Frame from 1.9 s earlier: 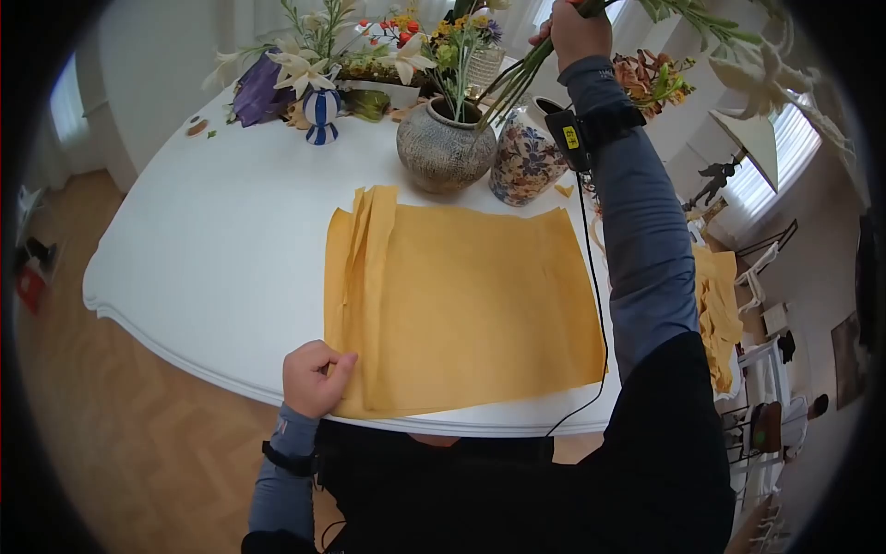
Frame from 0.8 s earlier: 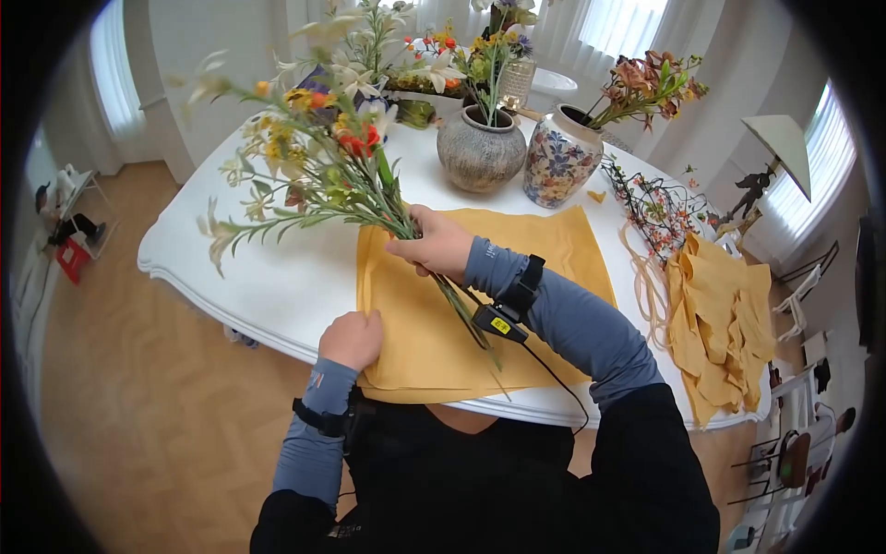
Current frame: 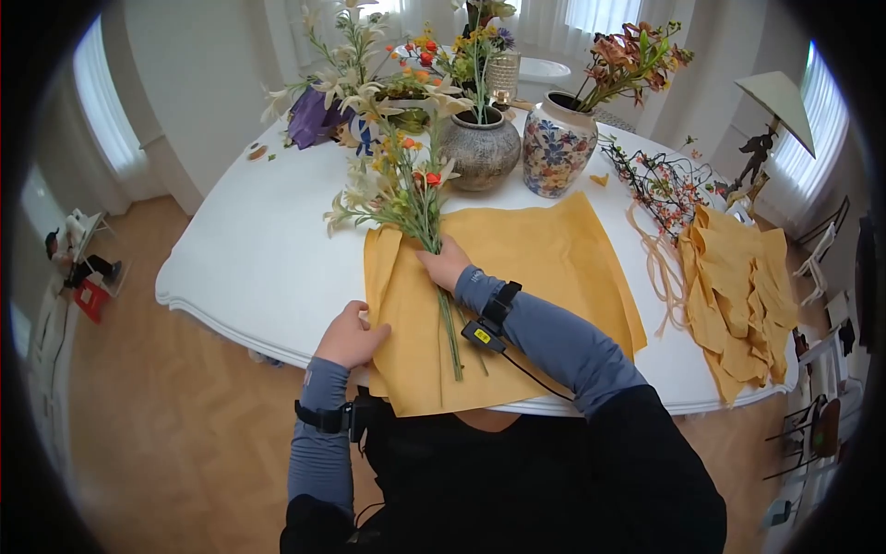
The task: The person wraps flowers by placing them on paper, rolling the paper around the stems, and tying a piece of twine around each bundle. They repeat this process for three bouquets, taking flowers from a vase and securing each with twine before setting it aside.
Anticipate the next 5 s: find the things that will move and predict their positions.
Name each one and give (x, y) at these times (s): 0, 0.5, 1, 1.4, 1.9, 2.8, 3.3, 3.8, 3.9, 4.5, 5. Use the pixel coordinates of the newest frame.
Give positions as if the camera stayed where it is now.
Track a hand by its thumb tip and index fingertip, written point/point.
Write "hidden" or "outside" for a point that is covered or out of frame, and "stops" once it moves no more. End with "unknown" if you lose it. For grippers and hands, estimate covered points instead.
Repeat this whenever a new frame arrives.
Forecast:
bouquet of white, yellow and red flowers: (408, 205) (410, 209) (412, 225) (414, 223) (419, 204) (417, 205) (411, 203) (418, 202) (418, 201) (407, 203) (399, 205)
yellow wrapping paper sheet: (501, 298) (501, 286) (506, 287) (505, 292) (513, 298) (515, 296) (511, 297) (518, 290) (519, 289) (507, 291) (503, 289)
left hand: (379, 331)/(362, 315) (371, 305)/(379, 306) (401, 307)/(387, 275) (394, 285)/(395, 269) (427, 274)/(416, 237) (454, 294)/(455, 283) (428, 279)/(399, 273) (436, 267)/(420, 270) (433, 261)/(418, 263) (431, 256)/(425, 251) (430, 255)/(423, 256)
right hand: (418, 252)/(428, 245) (417, 255)/(424, 253) (427, 283)/(441, 268) (434, 305)/(438, 280) (433, 285)/(434, 271) (452, 306)/(469, 320) (459, 319)/(474, 323) (470, 323)/(485, 324) (468, 322)/(482, 327) (447, 303)/(465, 300) (434, 320)/(448, 298)

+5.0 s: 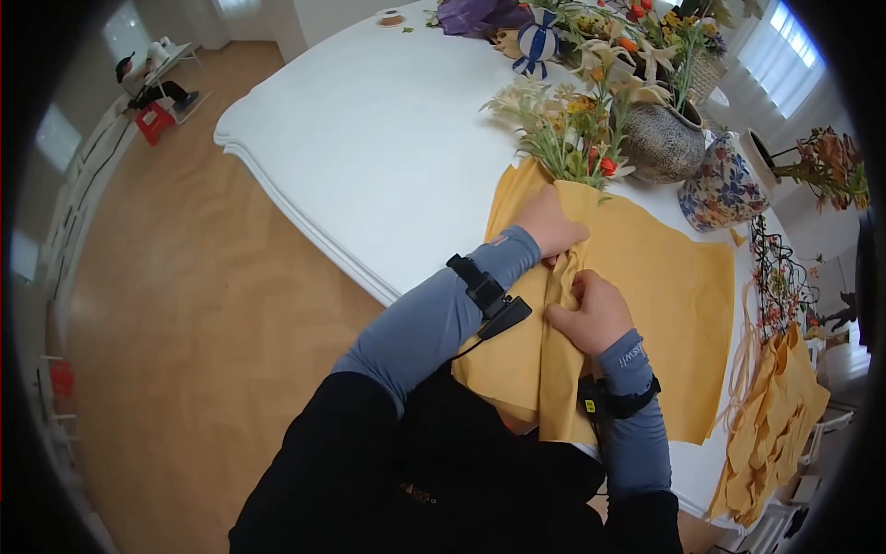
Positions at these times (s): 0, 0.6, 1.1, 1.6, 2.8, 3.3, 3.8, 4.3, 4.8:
bouquet of white, yellow and red flowers: (570, 152) (579, 132) (569, 119) (554, 122) (547, 103) (542, 109) (559, 86) (553, 98) (554, 89)
yellow wrapping paper sheet: (623, 305) (628, 292) (629, 276) (612, 284) (612, 269) (606, 274) (599, 260) (597, 259) (590, 253)
left hand: (575, 228)/(564, 223) (572, 178)/(569, 185) (579, 193)/(582, 178) (572, 196)/(562, 178) (580, 186)/(580, 178) (560, 158)/(572, 162) (567, 165)/(591, 169) (578, 184)/(576, 172) (547, 149)/(577, 152)
right hand: (549, 309)/(573, 289) (574, 286)/(567, 255) (569, 295)/(556, 271) (547, 301)/(562, 273) (562, 309)/(560, 284) (564, 301)/(559, 271) (585, 299)/(554, 272) (559, 299)/(574, 249) (571, 284)/(560, 260)

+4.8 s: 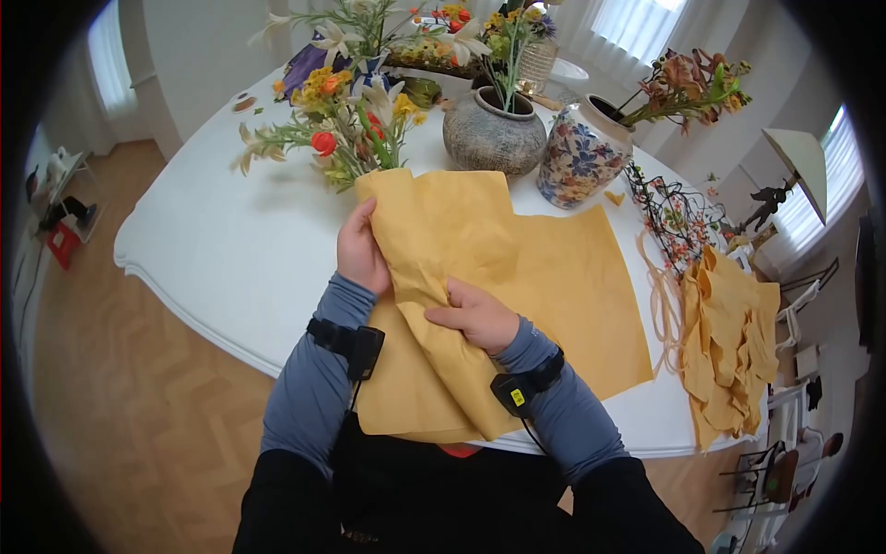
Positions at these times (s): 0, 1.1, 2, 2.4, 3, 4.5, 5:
bouquet of white, yellow and red flowers: (360, 143) (363, 141) (350, 146) (350, 150) (333, 152) (410, 133) (393, 141)
yellow wrapping paper sheet: (438, 277) (433, 283) (431, 292) (426, 297) (420, 305) (478, 318) (463, 329)
left hand: (370, 199)/(400, 190) (376, 199)/(399, 193) (404, 210)/(405, 195) (400, 210)/(395, 198) (372, 203)/(392, 195) (444, 254)/(453, 229) (426, 248)/(435, 240)
right hand: (426, 312)/(413, 294) (420, 315)/(417, 294) (428, 301)/(452, 263) (429, 325)/(443, 259) (442, 333)/(423, 287) (465, 338)/(452, 303) (636, 304)/(629, 294)

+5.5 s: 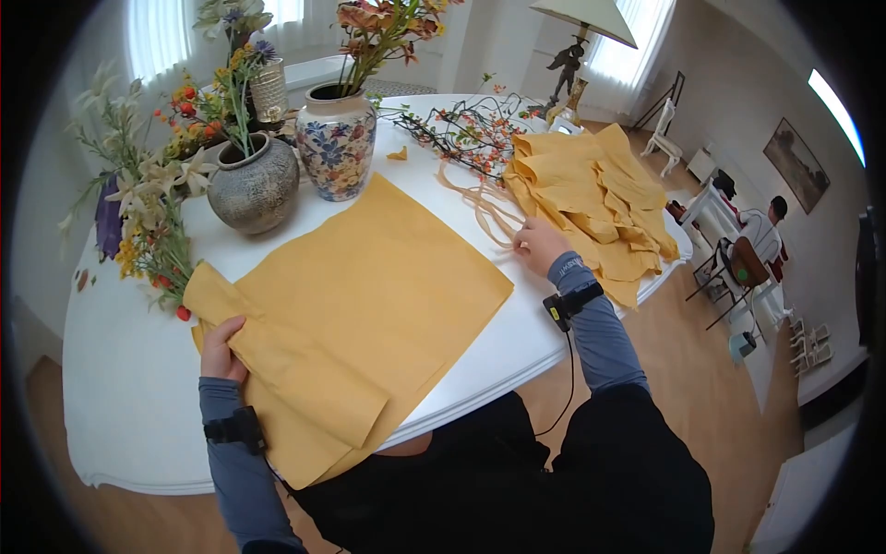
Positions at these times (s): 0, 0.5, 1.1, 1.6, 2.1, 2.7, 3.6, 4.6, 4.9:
bouquet of white, yellow and red flowers: (161, 252) (157, 257) (165, 259) (167, 260) (173, 268) (167, 277) stops
yellow wrapping paper sheet: (284, 363) (274, 358) (275, 350) (280, 351) (286, 350) (263, 351) stops
piece of tan twine: (501, 229) (409, 235) (356, 276) (354, 276) (292, 294) (261, 289) (233, 338) (248, 305) (245, 315)
left hand: (236, 320)/(246, 308) (230, 319)/(239, 301) (244, 316)/(251, 301) (252, 316)/(256, 313) (237, 305)/(231, 314) (192, 303)/(192, 302) (210, 336)/(210, 333) (247, 325)/(242, 311) (248, 321)/(242, 309)
right hand: (522, 250)/(517, 249) (320, 245)/(324, 243) (257, 323)/(256, 317) (264, 323)/(263, 315) (293, 283)/(290, 279) (271, 249)/(265, 265) (250, 348)/(250, 349) (240, 294)/(248, 311) (240, 307)/(245, 319)

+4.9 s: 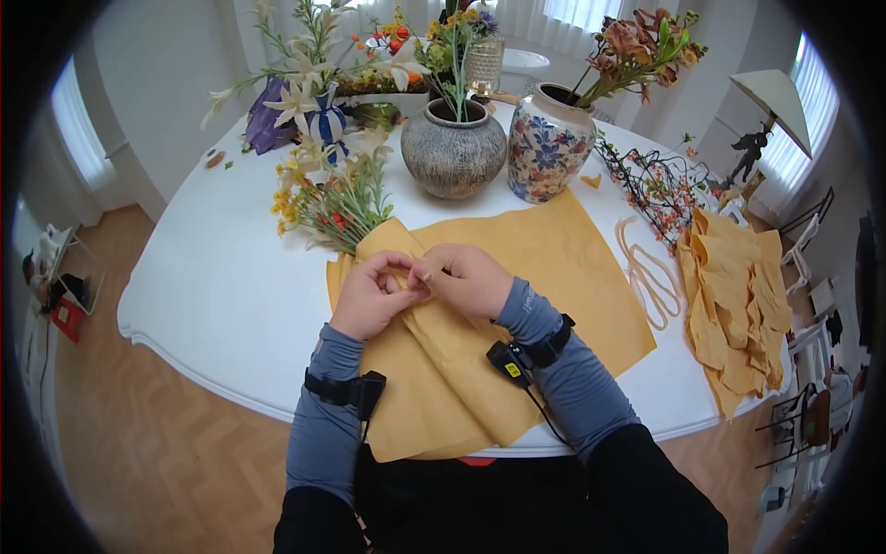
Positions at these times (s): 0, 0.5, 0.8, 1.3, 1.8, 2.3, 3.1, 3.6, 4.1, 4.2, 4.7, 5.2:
piece of tan twine: (418, 280) (425, 290) (422, 295) (430, 293) (428, 298) (423, 305) (415, 271) (432, 285) (426, 277) (424, 276) (402, 287) (401, 304)
left hand: (418, 287)/(414, 272) (418, 293)/(420, 272) (414, 279)/(422, 273) (422, 288)/(421, 280) (416, 275)/(428, 280) (422, 296)/(423, 279) (381, 254)/(384, 241) (402, 269)/(405, 254) (413, 277)/(416, 264) (413, 276)/(416, 263) (369, 251)/(368, 236) (395, 256)/(385, 233)
right hand: (420, 272)/(417, 284) (427, 277)/(418, 277) (419, 282)/(410, 285) (427, 275)/(419, 282) (419, 279)/(414, 285) (427, 285)/(416, 283) (444, 243)/(426, 262) (482, 247)/(489, 265) (441, 269)/(443, 280) (433, 264)/(434, 273) (420, 273)/(422, 277) (411, 309)/(410, 309)

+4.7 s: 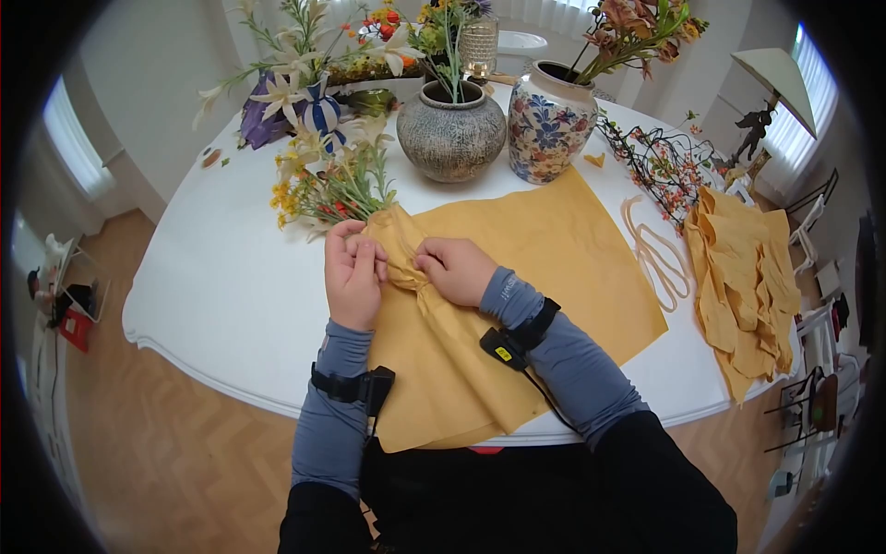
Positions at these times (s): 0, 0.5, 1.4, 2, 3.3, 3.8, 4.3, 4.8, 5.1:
bouquet of white, yellow and red flowers: (341, 191) (341, 191) (341, 191) (341, 191) (341, 191) (341, 191) (341, 191) (346, 201) (317, 201)
yellow wrapping paper sheet: (448, 325) (448, 325) (448, 325) (448, 325) (448, 325) (448, 325) (448, 325) (419, 351) (336, 344)
piece of tan twine: (403, 274) (402, 292) (420, 272) (428, 272) (424, 271) (428, 276) (426, 284) (398, 301) (334, 296)
left hand: (367, 240)/(365, 225) (393, 244)/(383, 220) (422, 279)/(415, 287) (429, 284)/(431, 283) (418, 274)/(424, 271) (410, 281)/(408, 284) (407, 288)/(400, 318) (414, 347)/(397, 323) (327, 348)/(312, 324)
right hand: (421, 260)/(423, 263) (413, 297)/(412, 297) (419, 266)/(423, 276) (423, 265)/(424, 276) (429, 271)/(432, 260) (450, 269)/(459, 263) (457, 286)/(479, 296) (435, 314)/(443, 317) (443, 299)/(440, 284)

